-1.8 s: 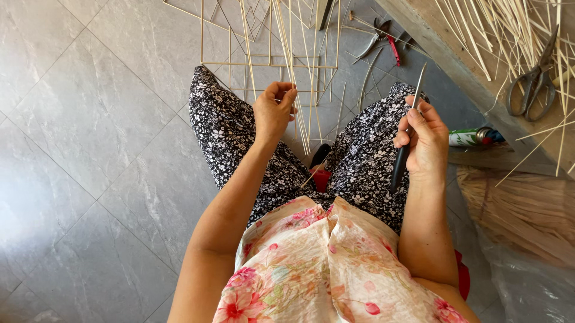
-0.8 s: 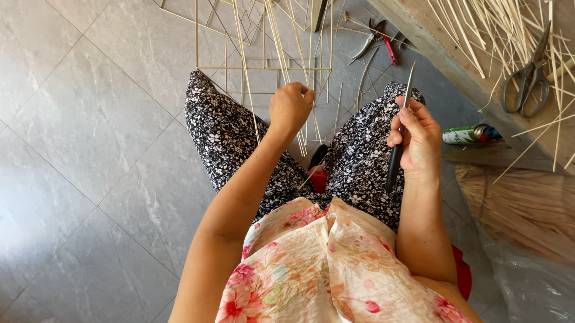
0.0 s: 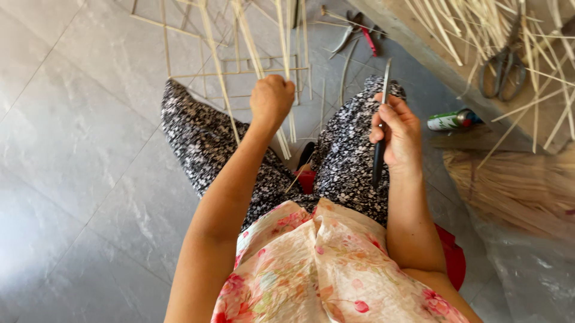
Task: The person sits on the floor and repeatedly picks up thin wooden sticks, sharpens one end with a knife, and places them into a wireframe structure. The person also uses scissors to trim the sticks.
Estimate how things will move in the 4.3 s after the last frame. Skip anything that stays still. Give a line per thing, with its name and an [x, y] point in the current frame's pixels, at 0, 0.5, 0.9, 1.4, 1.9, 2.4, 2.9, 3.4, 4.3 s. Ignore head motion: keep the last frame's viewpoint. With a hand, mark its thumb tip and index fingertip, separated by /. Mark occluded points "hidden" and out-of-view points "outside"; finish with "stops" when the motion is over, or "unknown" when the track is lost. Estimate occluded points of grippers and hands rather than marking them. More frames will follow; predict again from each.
black-handled knife: [382, 121] [446, 94] [520, 59] [491, 47] [457, 54] [456, 82] [345, 163] [357, 143] [392, 89]
thin bamboo stick: [287, 63] [281, 48] stops
thin bamboo stick: hidden hidden hidden hidden [433, 16] [430, 16] [318, 49] [278, 114] [275, 130]
left hand: [288, 82]/[284, 93] [286, 83]/[280, 86] [269, 107]/[270, 104] [277, 116]/[280, 112] [279, 120]/[283, 117] [284, 125]/[288, 121] [330, 121]/[333, 112] [268, 164]/[276, 156] [172, 229]/[177, 224]
right hand: [384, 106]/[380, 97] [447, 76]/[446, 70] [517, 50]/[538, 35] [487, 33]/[507, 19] [446, 46]/[453, 47] [438, 67]/[434, 68] [331, 147]/[328, 146] [316, 150]/[303, 126] [393, 68]/[376, 37]

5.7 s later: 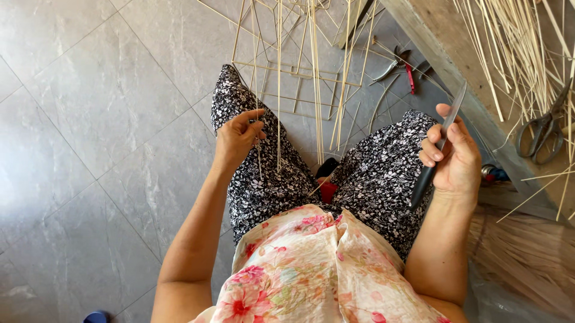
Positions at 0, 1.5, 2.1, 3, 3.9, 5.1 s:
black-handled knife: [440, 145] [489, 105] [503, 106] [394, 186] [494, 71] [486, 65]
large dark metal scissors: [548, 124] [548, 124] [548, 124] [548, 124] [548, 124] [571, 124]
thin bamboo stick: [257, 90] [281, 81] [286, 77] [286, 77] hidden hidden
thin bamboo stick: hidden hidden [482, 65] [378, 96] [360, 91] [363, 106]
left hand: [260, 123]/[262, 111] [283, 126]/[277, 118] [272, 126]/[266, 116] [355, 149]/[358, 137] [319, 154]/[325, 145] [311, 159]/[318, 150]
right hand: [457, 126]/[444, 109] [478, 96]/[485, 94] [486, 99]/[490, 103] [375, 162]/[373, 161] [464, 62]/[481, 40] [548, 135]/[563, 127]

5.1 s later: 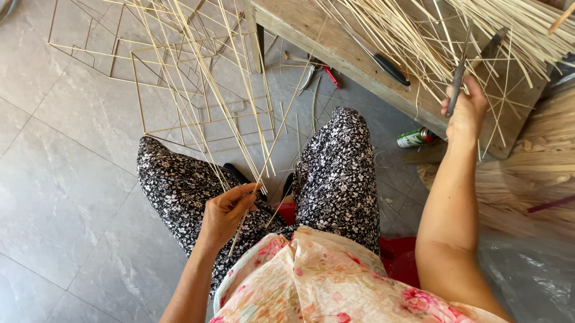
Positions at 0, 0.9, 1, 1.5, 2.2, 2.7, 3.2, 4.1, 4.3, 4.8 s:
black-handled knife: [370, 53] [370, 53] [370, 53] [370, 53] [366, 60] [374, 68] [386, 121] [286, 138] [267, 144] [224, 208]
large dark metal scissors: [459, 74] [416, 99] [413, 102] [449, 77] [421, 87] stops
thin bamboo stick: [280, 130] [313, 152] [312, 154] [269, 159] [221, 144] [245, 140] [243, 138] [203, 177] [191, 196] [180, 214]
left hand: [254, 197]/[258, 185] [256, 213]/[262, 200] [255, 213]/[261, 200] [254, 200]/[259, 190] [244, 173]/[247, 169] [254, 173]/[259, 168] [253, 167]/[254, 159] [251, 187]/[250, 178] [251, 182]/[247, 169] [243, 194]/[236, 172]
right hand: [450, 87]/[459, 75] [406, 113]/[404, 104] [405, 119]/[403, 108] [439, 82]/[452, 74] [397, 70]/[399, 59] [392, 82]/[401, 76] [385, 130]/[381, 120] [286, 160]/[285, 157] [271, 167]/[269, 162] [281, 201]/[260, 164]

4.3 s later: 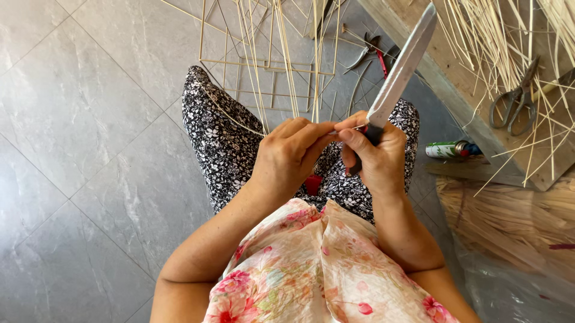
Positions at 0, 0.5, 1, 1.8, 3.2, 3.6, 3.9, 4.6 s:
black-handled knife: [389, 97] [349, 143] [331, 155] [334, 155] [347, 146] [355, 144] [357, 143] [331, 152]
thin bamboo stick: [261, 135] [250, 148] [258, 147] [258, 147] [248, 138] [250, 142] [252, 141] [299, 134]
left hand: [330, 138]/[333, 123] [317, 147]/[322, 122] [321, 150]/[324, 126] [321, 148]/[325, 125] [307, 137]/[311, 126] stops
right hand: [349, 130]/[343, 126] [368, 163]/[345, 122] [361, 165]/[346, 121] [361, 166]/[346, 123] [374, 155]/[357, 115] [376, 147]/[351, 111] [376, 144]/[349, 110] [353, 145]/[328, 122]

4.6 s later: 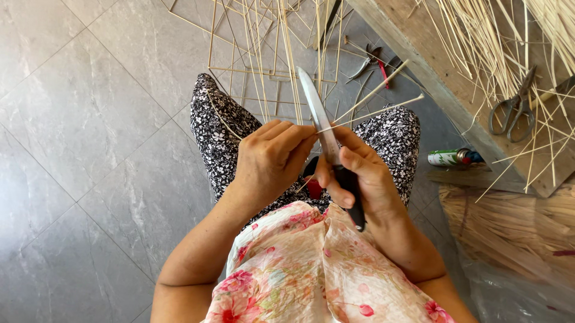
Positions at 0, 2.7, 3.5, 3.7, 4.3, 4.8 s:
black-handled knife: [331, 151] [312, 198] [329, 196] [330, 196] [332, 196] [398, 137]
thin bamboo stick: [301, 137] hidden [316, 84] [317, 87] [317, 85] [322, 78]
right hand: [353, 149]/[329, 127] [317, 213]/[294, 201] [329, 208]/[310, 197] [329, 208]/[311, 198] [331, 208]/[311, 197] [389, 137]/[376, 132]

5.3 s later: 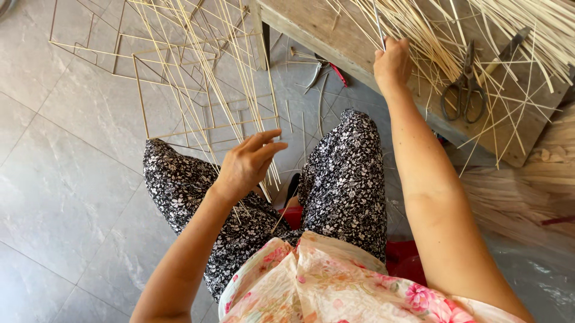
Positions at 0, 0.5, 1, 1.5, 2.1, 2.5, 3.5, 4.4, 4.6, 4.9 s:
black-handled knife: [384, 43] [387, 46] [372, 105] [332, 170] [304, 163] [305, 166] [387, 46] [351, 127] [332, 153] [331, 174]
thin bamboo stick: hidden [366, 21] [325, 55] [286, 98] [259, 111] [257, 114] [250, 103] hidden hidden hidden
thin bamboo stick: hidden hidden hidden hidden hidden hidden [359, 24] [300, 33] [282, 67] [296, 107]
left hand: [273, 152]/[282, 144] [271, 158]/[280, 151] [298, 155]/[303, 143] [300, 132]/[302, 121] [274, 143]/[265, 126] [269, 146]/[264, 130] [265, 156]/[255, 135] [296, 152]/[295, 137] [303, 148]/[304, 136] [292, 160]/[295, 155]
right hand: [378, 54]/[385, 45] [383, 48]/[389, 48] [356, 111]/[352, 102] [313, 176]/[311, 166] [287, 167]/[285, 161] [289, 170]/[288, 164] [376, 51]/[382, 50] [333, 131]/[330, 127] [314, 158]/[311, 155] [326, 159]/[309, 153]

